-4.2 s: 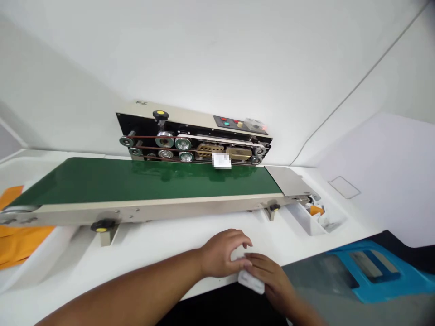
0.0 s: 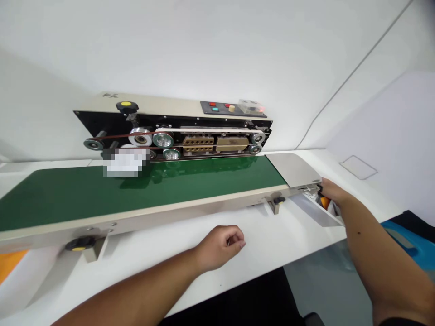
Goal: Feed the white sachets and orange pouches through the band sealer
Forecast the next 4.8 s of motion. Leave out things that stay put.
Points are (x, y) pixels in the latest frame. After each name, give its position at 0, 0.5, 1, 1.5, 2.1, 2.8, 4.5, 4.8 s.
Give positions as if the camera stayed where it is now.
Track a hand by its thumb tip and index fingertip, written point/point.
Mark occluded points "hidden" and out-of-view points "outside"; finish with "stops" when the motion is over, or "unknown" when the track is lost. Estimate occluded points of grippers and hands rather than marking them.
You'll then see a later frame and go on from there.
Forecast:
bunch of white sachets: hidden hidden hidden hidden hidden hidden (335, 182) (350, 173)
right hand: (307, 188)/(306, 184) (306, 191)/(304, 183) (307, 186)/(305, 179) (313, 180)/(311, 177) (326, 176)/(326, 177) (319, 202)/(313, 188) (344, 171)/(351, 171) (364, 164)/(366, 164)

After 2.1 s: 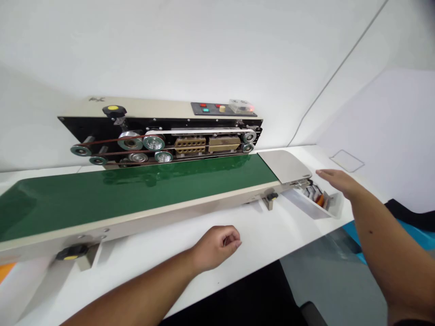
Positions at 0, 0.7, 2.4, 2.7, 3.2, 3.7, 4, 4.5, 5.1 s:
bunch of white sachets: hidden hidden (327, 177) (340, 167) (347, 177) (236, 229) (233, 231) (240, 230) (240, 227)
left hand: (240, 243)/(238, 247) (240, 245)/(239, 249) (239, 247)/(239, 251) (239, 246)/(239, 250) (239, 245)/(240, 245) (236, 237)/(229, 208) (234, 243)/(240, 217) (241, 251)/(241, 224) (237, 236)/(246, 236)
right hand: (317, 172)/(317, 173) (312, 197)/(306, 184) (333, 166)/(339, 166) (351, 159)/(352, 159) (363, 163)/(358, 168) (245, 236)/(239, 231) (242, 245)/(229, 230) (245, 240)/(239, 218) (253, 231)/(244, 224)

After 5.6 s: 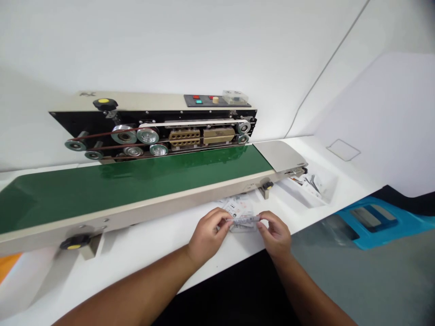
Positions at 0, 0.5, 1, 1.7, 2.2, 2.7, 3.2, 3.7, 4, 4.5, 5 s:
white printed sachet: (245, 220) (238, 236) (239, 230) (263, 142) (235, 143) stops
white sachet with red mark: hidden hidden hidden hidden hidden hidden (238, 217) (235, 219) (237, 228) (239, 225) (259, 171)
left hand: (231, 222)/(233, 222) (239, 234)/(239, 215) (235, 225)/(228, 220) (235, 230)/(233, 213) (230, 233)/(232, 213) (226, 220)/(237, 210) (230, 226)/(240, 217) (232, 223)/(233, 214) (232, 226)/(233, 219) (233, 224)/(229, 216) (230, 221)/(227, 209)
right hand: (257, 222)/(255, 217) (246, 227)/(241, 228) (248, 224)/(243, 221) (267, 144)/(268, 144) (265, 172)/(267, 165) (234, 217)/(231, 204) (244, 214)/(243, 216) (239, 219)/(239, 207) (239, 217)/(233, 214) (243, 214)/(242, 214) (265, 170)/(261, 166)

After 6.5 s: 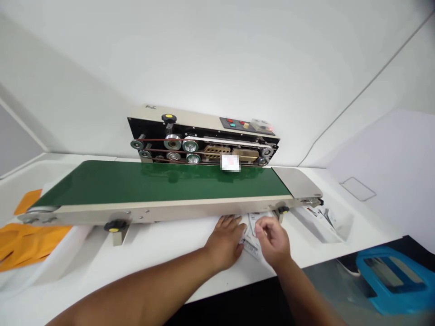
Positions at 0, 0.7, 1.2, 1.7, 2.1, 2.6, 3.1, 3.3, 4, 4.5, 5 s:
white printed sachet: hidden (251, 233) (255, 242) (272, 232) (278, 159) (263, 163) (239, 163) stops
white sachet with red mark: hidden hidden hidden hidden hidden hidden hidden hidden (255, 230) (253, 240) (257, 253)
left hand: (242, 246)/(248, 228) (245, 235)/(246, 241) (250, 237)/(251, 233) (251, 239)/(245, 228) (251, 240)/(246, 227) (250, 241)/(247, 230) (245, 243)/(249, 228) (244, 246)/(250, 234) (247, 234)/(248, 236) (254, 246)/(253, 221) (251, 240)/(245, 238)
right hand: (255, 224)/(258, 229) (246, 235)/(242, 233) (258, 234)/(257, 236) (274, 224)/(270, 222) (279, 166)/(280, 163) (267, 170)/(269, 168) (266, 222)/(264, 214) (250, 236)/(246, 227) (263, 238)/(260, 223) (261, 234)/(257, 227) (269, 247)/(267, 244)

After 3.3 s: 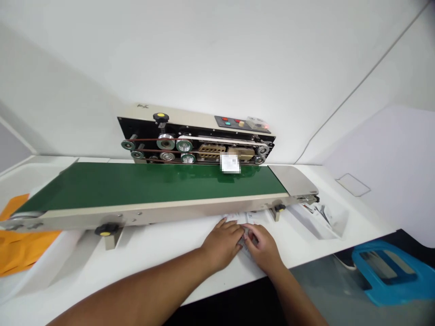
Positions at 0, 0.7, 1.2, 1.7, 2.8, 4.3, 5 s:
white sachet with red mark: hidden (252, 230) (250, 240) (254, 253) (244, 161) stops
left hand: (241, 246)/(247, 234) (244, 234)/(245, 236) (250, 246)/(249, 221) (247, 240)/(241, 238) (243, 244)/(245, 227) (243, 235)/(241, 231) (243, 231)/(242, 229)
right hand: (247, 235)/(243, 226) (260, 237)/(257, 222) (258, 234)/(253, 226) (266, 246)/(263, 244) (269, 206)/(266, 201) (256, 234)/(250, 221) (261, 232)/(259, 228)

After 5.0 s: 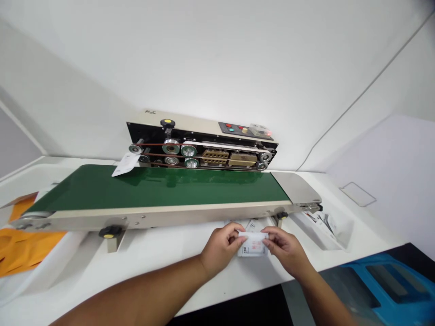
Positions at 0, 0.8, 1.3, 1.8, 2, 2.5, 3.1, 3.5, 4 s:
white sachet with red mark: (253, 244) (269, 231) (271, 168) (248, 167) stops
white sachet with red mark: hidden hidden hidden hidden hidden (251, 239) (251, 235) (251, 243) (251, 255)
left hand: (246, 239)/(244, 236) (248, 249)/(245, 240) (247, 249)/(245, 239) (244, 247)/(245, 242) (244, 246)/(245, 245) (246, 245)/(244, 229) (246, 242)/(243, 237) (244, 240)/(244, 233) (246, 247)/(242, 240)
right hand: (264, 240)/(261, 235) (279, 228)/(276, 225) (276, 174)/(279, 173) (283, 198)/(283, 192) (252, 237)/(250, 224) (249, 250)/(251, 229) (254, 243)/(253, 228) (257, 241)/(252, 233) (255, 249)/(253, 250)

